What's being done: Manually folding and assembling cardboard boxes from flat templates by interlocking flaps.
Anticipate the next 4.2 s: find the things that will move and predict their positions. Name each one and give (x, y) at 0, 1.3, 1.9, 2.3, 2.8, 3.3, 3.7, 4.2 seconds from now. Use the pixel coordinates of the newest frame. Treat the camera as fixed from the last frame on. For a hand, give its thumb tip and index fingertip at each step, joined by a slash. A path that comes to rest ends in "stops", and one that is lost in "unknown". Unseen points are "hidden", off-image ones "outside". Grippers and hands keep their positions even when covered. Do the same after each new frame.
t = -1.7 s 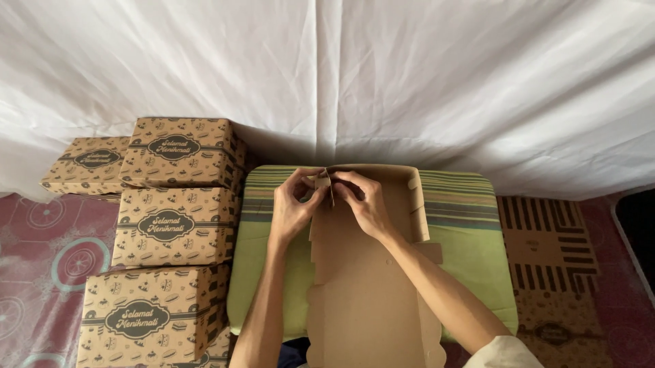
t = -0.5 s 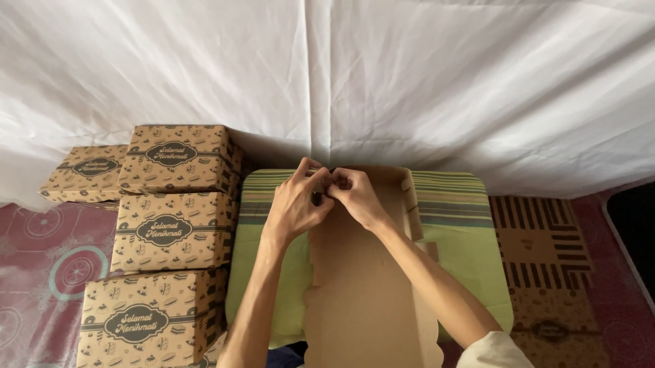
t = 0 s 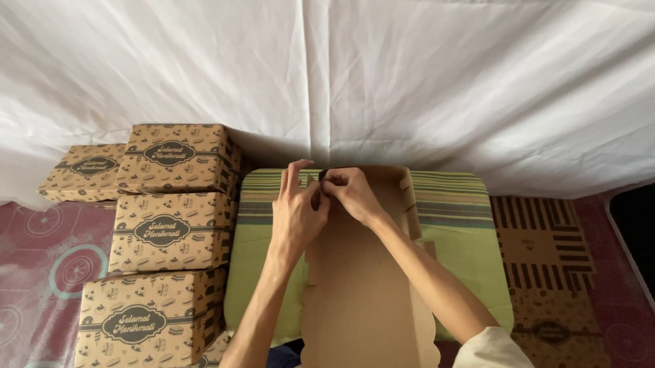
left hand: (323, 196)/(312, 203) (319, 190)/(324, 181) (322, 185)/(325, 180) (318, 189)/(323, 167) (317, 241)/(294, 214) (324, 268)/(321, 246) (280, 301)/(320, 276) (289, 297)/(321, 291)
right hand: (321, 184)/(321, 195) (328, 182)/(327, 191) (328, 182)/(330, 190) (356, 176)/(358, 179) (421, 234)/(432, 220) (408, 268)/(407, 247) (431, 291)/(401, 258) (408, 301)/(401, 263)

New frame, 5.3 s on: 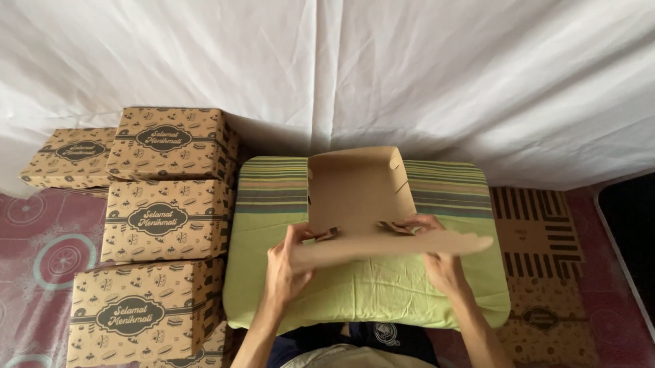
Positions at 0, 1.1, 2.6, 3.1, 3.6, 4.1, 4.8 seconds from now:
brown cardboard box with scalloped lid: (363, 220) (437, 241) (366, 185) (372, 159) (367, 164) (367, 164) (370, 168)
left hand: (308, 259)/(309, 228) (405, 304)/(408, 302) (324, 190)/(323, 164) (323, 157)/(325, 137) (323, 158)/(318, 146) (324, 161)/(324, 154) (322, 162)/(323, 159)
right hand: (413, 241)/(410, 221) (439, 262)/(406, 259) (396, 209)/(405, 166) (406, 160)/(414, 132) (404, 167)/(403, 151) (404, 169)/(407, 151) (421, 166)/(427, 150)

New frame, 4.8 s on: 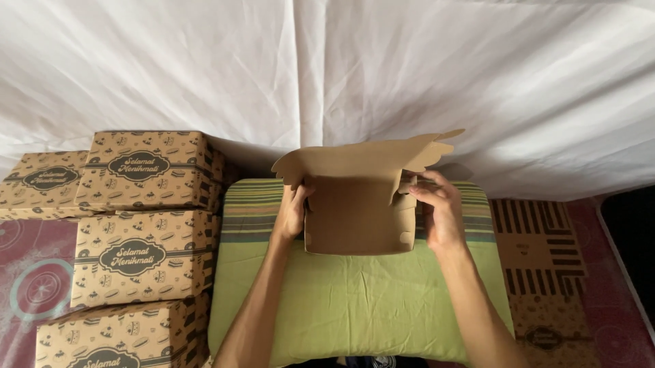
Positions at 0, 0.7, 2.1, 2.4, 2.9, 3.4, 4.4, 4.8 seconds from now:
left hand: (307, 184)/(309, 180) (312, 189)/(313, 185) (308, 191)/(303, 180) (313, 191)/(306, 178) (319, 190)/(304, 174) (315, 192)/(307, 180) stops
right hand: (410, 189)/(415, 172) (396, 186)/(406, 181) (385, 201)/(397, 170) (385, 202)/(395, 170) (378, 204)/(386, 171) (385, 205)/(389, 175) (384, 203)/(383, 178) (458, 188)/(470, 187)

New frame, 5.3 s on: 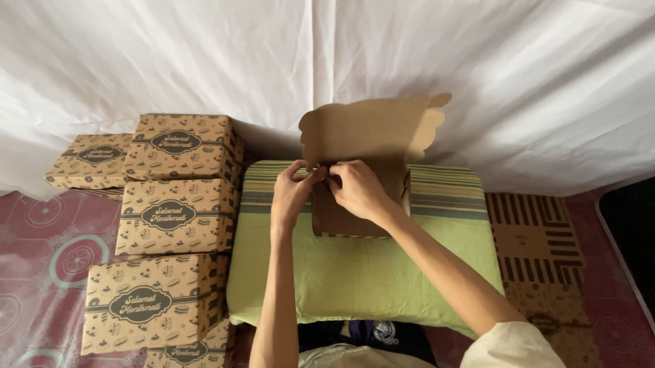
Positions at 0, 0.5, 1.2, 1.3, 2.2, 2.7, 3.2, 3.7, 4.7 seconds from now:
left hand: (325, 170)/(318, 169) (317, 177)/(304, 165) (308, 178)/(306, 170) (316, 181)/(306, 171) (330, 197)/(316, 174) (322, 197)/(313, 175) (322, 192)/(316, 196) (317, 198)/(303, 186) (317, 201)/(312, 168)
right hand: (331, 182)/(326, 175) (325, 186)/(320, 183) (320, 189)/(323, 193) (326, 190)/(319, 188) (329, 182)/(323, 182) (322, 183)/(323, 188) (327, 182)/(323, 187) (323, 185)/(318, 188) (325, 192)/(323, 195)

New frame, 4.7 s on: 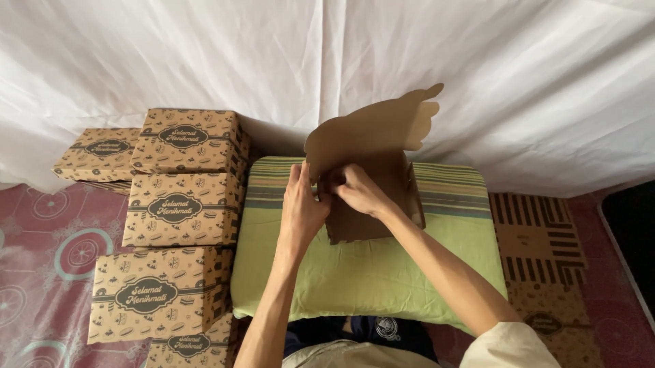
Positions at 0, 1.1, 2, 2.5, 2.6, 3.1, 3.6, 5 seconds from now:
left hand: (321, 196)/(316, 163) (318, 182)/(311, 159) (392, 167)/(399, 161) (394, 171)/(394, 171) (393, 172)/(393, 171) (402, 175)/(399, 175) (392, 173)/(394, 169) (400, 177)/(402, 170)
right hand: (329, 188)/(327, 191) (348, 179)/(351, 185) (415, 171)/(409, 175) (400, 172)/(401, 174) (399, 175)/(400, 175) (404, 172)/(404, 176) (399, 172)/(403, 182) (405, 180)/(408, 186)

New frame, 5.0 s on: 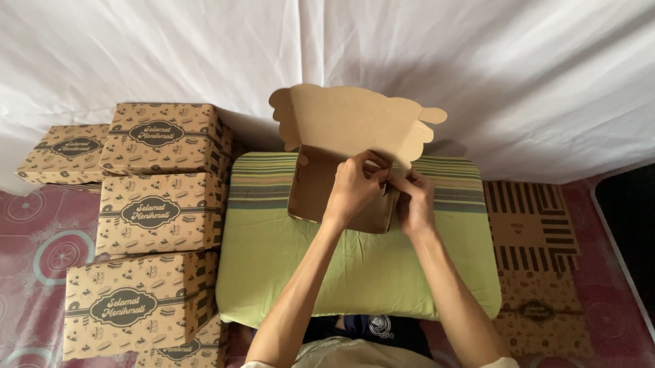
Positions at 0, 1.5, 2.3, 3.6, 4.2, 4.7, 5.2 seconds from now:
brown cardboard box with scalloped lid: (346, 159) (349, 161) (345, 156) (349, 163) (341, 166) (349, 172) (341, 177)
left hand: (385, 174)/(387, 167) (388, 168)/(389, 171) (380, 176)/(383, 176) (372, 181)/(367, 183) (378, 182)/(372, 190) (302, 175)/(262, 142) (306, 170)/(285, 133)
right hand: (393, 176)/(396, 181) (410, 172)/(406, 172) (385, 183)/(396, 188) (391, 178)/(425, 147) (379, 176)/(404, 151) (389, 188)/(395, 168) (399, 180)/(402, 158)

